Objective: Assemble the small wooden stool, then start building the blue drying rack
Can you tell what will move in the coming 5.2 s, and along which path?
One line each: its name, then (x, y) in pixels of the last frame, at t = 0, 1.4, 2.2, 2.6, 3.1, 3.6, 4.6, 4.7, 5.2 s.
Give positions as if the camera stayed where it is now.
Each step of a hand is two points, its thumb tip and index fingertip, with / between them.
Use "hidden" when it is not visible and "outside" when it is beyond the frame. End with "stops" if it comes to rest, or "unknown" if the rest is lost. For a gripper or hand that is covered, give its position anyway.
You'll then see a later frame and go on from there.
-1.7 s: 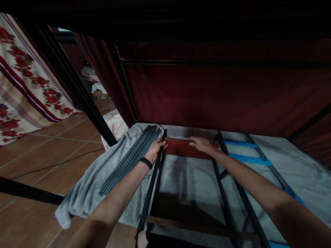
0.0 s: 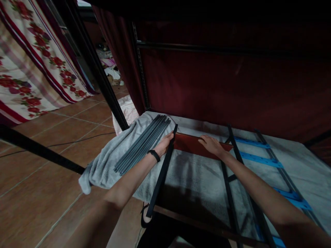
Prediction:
left hand: (175, 135)/(176, 132) (157, 157)/(153, 159) (167, 135)/(169, 137) (167, 135)/(169, 137) (167, 133)/(170, 135) (166, 135)/(169, 137) (169, 134)/(172, 136) (170, 134)/(172, 136) (172, 133)/(170, 132)
right hand: (200, 140)/(200, 141) (195, 142)/(193, 137) (194, 141)/(193, 137) (194, 141)/(193, 136) (194, 141)/(194, 136) (194, 141)/(194, 137) (194, 141)/(192, 138) stops

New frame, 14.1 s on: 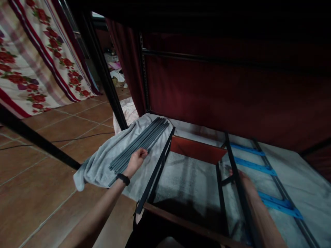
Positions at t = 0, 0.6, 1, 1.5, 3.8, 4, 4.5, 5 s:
reddish-brown wooden board: (197, 149) (197, 149) (199, 148) (192, 149) stops
black metal stool frame with wooden seat: (192, 189) (192, 189) (192, 189) (192, 189) (190, 180) stops
small metal screw: hidden (232, 166) (260, 164) (236, 154) hidden hidden hidden hidden
left hand: (148, 154)/(148, 155) (230, 166)/(233, 169) (228, 152)/(235, 145) (221, 152)/(231, 147) stops

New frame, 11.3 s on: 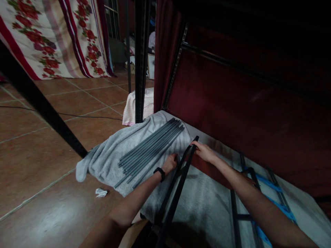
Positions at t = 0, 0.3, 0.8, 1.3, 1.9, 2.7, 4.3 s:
reddish-brown wooden board: (220, 169) (217, 171) (214, 173) (213, 173) (211, 173) (213, 174) (218, 172)
black metal stool frame with wooden seat: (206, 207) (205, 208) (203, 210) (202, 211) (201, 212) (203, 214) (206, 217)
left hand: (176, 161)/(179, 156) (180, 156)/(181, 158) (178, 162)/(181, 162) (180, 162)/(182, 162) (182, 163)/(183, 163) (179, 163)/(181, 163) (184, 158)/(183, 160)

